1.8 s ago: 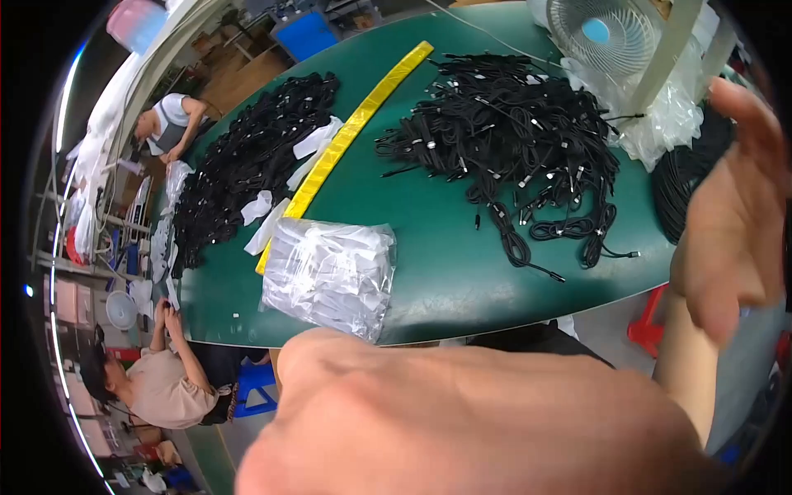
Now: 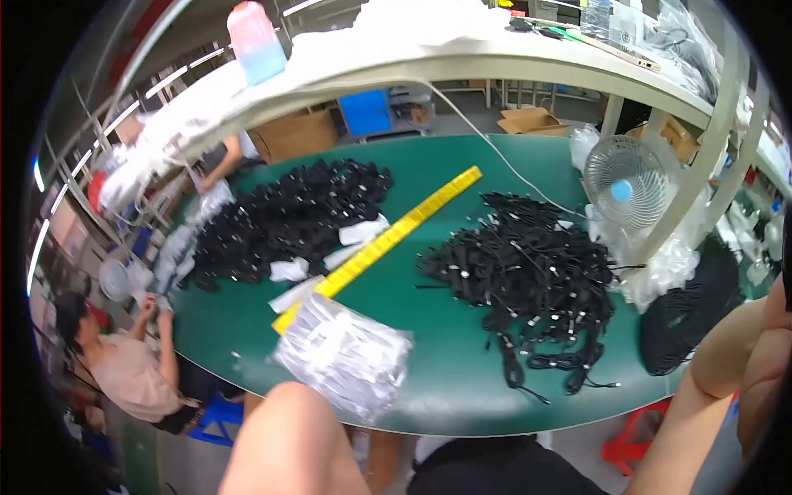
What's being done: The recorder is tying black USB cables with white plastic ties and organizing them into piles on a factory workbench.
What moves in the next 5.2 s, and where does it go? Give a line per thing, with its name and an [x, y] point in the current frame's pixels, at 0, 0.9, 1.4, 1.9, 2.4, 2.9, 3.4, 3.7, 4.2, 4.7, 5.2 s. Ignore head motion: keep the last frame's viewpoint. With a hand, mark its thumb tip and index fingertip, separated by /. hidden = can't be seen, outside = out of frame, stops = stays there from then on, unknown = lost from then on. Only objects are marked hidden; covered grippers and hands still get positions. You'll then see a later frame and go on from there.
coiled black USB cable: hidden hidden hidden [515, 320] [445, 375] [449, 363] [452, 361] [450, 372] [466, 385] [449, 368] [451, 376]

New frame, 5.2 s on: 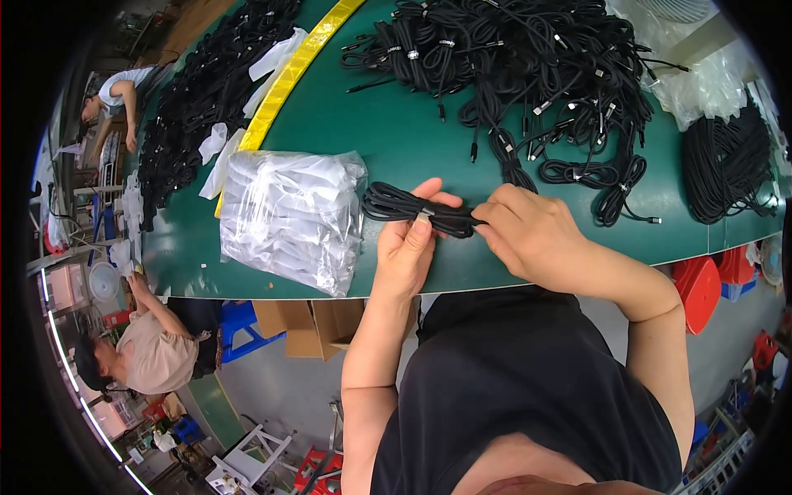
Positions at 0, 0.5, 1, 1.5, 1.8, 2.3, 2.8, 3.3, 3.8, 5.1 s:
coiled black USB cable: [423, 212] [438, 213] [465, 251] [406, 177] [394, 180] stops
coiled black USB cable: [510, 158] [510, 158] [510, 158] [509, 165] [477, 217] [460, 209] [455, 221] [470, 212] [463, 206] [563, 266]
left hand: [435, 222]/[446, 186] [448, 222]/[461, 190] [458, 260]/[494, 251] [420, 209]/[409, 188] [466, 205]/[484, 197] [456, 215]/[465, 193] [466, 241]/[465, 210] [465, 231]/[472, 210] [459, 221]/[467, 202] [557, 273]/[561, 254]
right hand: [494, 233]/[490, 223] [478, 240]/[480, 225] [474, 224]/[463, 196] [520, 201]/[530, 175] [502, 242]/[498, 216] [503, 248]/[506, 235] [498, 252]/[505, 246] [494, 245]/[500, 236] [496, 236]/[502, 227] [572, 286]/[585, 270]

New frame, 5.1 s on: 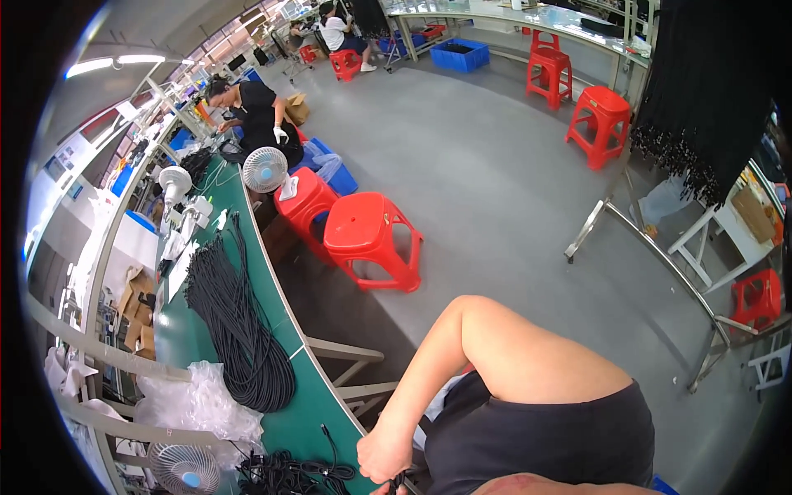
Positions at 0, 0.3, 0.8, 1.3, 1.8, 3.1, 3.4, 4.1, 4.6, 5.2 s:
coiled black USB cable: [396, 483] outside outside outside outside outside stops
left hand: [402, 485]/[392, 483] outside outside outside outside outside outside outside outside outside
right hand: [401, 477]/[387, 472] [405, 484]/[395, 479] outside outside outside outside outside outside outside outside

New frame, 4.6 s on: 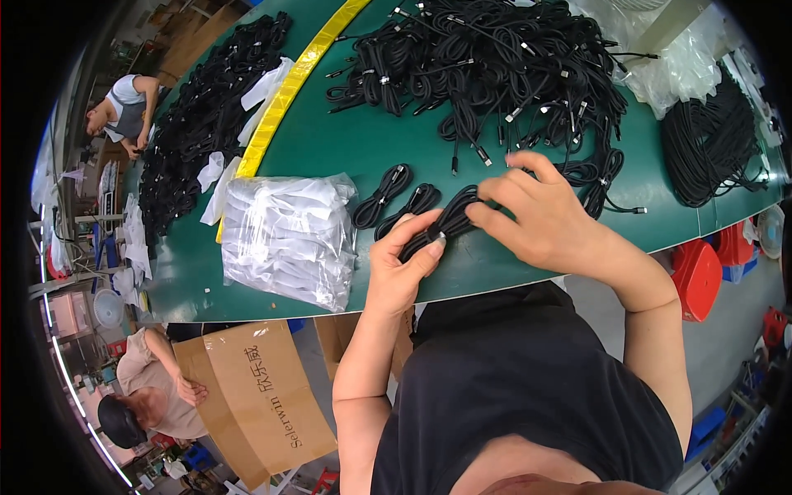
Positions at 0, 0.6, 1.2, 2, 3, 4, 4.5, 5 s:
coiled black USB cable: [442, 225] [442, 235] [455, 239] [453, 240] [381, 154] [342, 138] stops
coiled black USB cable: hidden hidden hidden hidden [468, 122] [422, 216] [441, 208] [449, 215]
left hand: [441, 247]/[438, 212] [448, 256]/[444, 226] [458, 255]/[452, 226] [417, 236]/[437, 238] [384, 200]/[371, 181] [429, 228]/[439, 194] [458, 231]/[467, 200] [453, 230]/[465, 203]
right hand: [496, 226]/[478, 209] [510, 253]/[499, 236] [494, 255]/[489, 246] [491, 257]/[487, 242] [468, 145]/[482, 133] [483, 245]/[488, 233] [472, 239]/[476, 227] [476, 230]/[470, 205]

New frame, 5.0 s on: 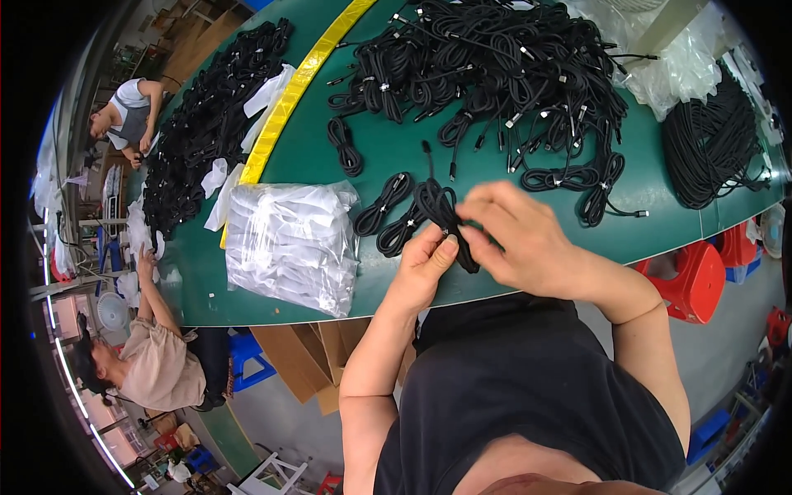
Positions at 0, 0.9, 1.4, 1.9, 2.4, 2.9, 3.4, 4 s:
coiled black USB cable: [448, 223] [450, 242] [413, 236] [442, 234] [443, 233] [398, 182] [360, 170] [360, 170]
coiled black USB cable: [459, 124] [459, 124] [459, 124] [459, 124] [459, 124] [459, 124] [440, 140] [428, 242]
left hand: [452, 237]/[465, 210] [454, 258]/[447, 216] [420, 251]/[422, 214] [459, 249]/[465, 219] [438, 250]/[436, 201] [360, 208]/[375, 192] [393, 153]/[412, 156] [402, 187]/[456, 217]
right hand: [474, 237]/[468, 213] [490, 242]/[466, 209] [487, 242]/[488, 222] [483, 250]/[473, 234] [483, 227]/[469, 210] [453, 169]/[456, 160] [464, 158]/[452, 134] [476, 213]/[445, 199]

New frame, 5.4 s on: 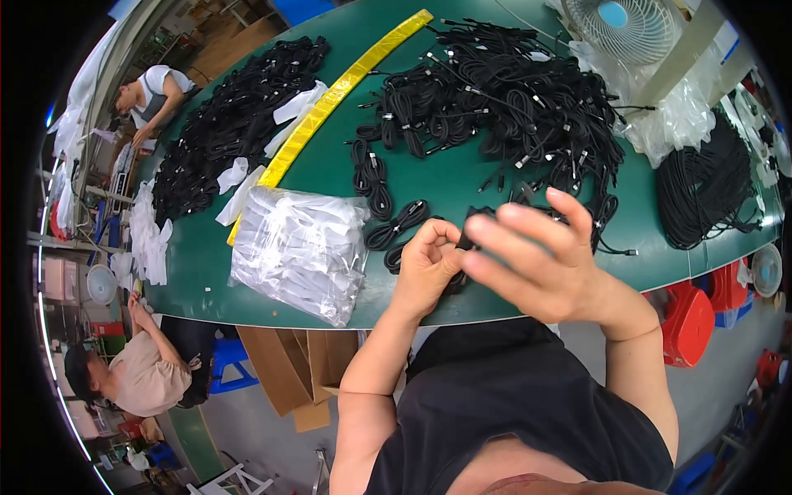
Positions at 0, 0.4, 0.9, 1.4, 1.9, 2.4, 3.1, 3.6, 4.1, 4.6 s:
coiled black USB cable: [463, 251] [464, 259] [465, 261] [466, 271] [466, 245] [471, 250] [394, 180] stops
coiled black USB cable: hidden hidden hidden hidden hidden hidden [530, 125] [478, 220] [431, 229] [437, 254]
left hand: [464, 248]/[458, 232] [446, 247]/[466, 244] [447, 251]/[471, 244] [447, 252]/[480, 250] [408, 240]/[443, 235] [433, 251]/[447, 238] [409, 224]/[409, 206] [468, 219]/[476, 182] [446, 251]/[444, 207] [453, 280]/[457, 236]
right hand: [500, 270]/[486, 249] [520, 263]/[512, 249] [512, 264]/[508, 249] [497, 278]/[488, 231] [503, 231]/[492, 219] [498, 246]/[485, 224] [522, 138]/[532, 120] [487, 226]/[483, 199] [480, 249]/[475, 222] [488, 261]/[491, 254]

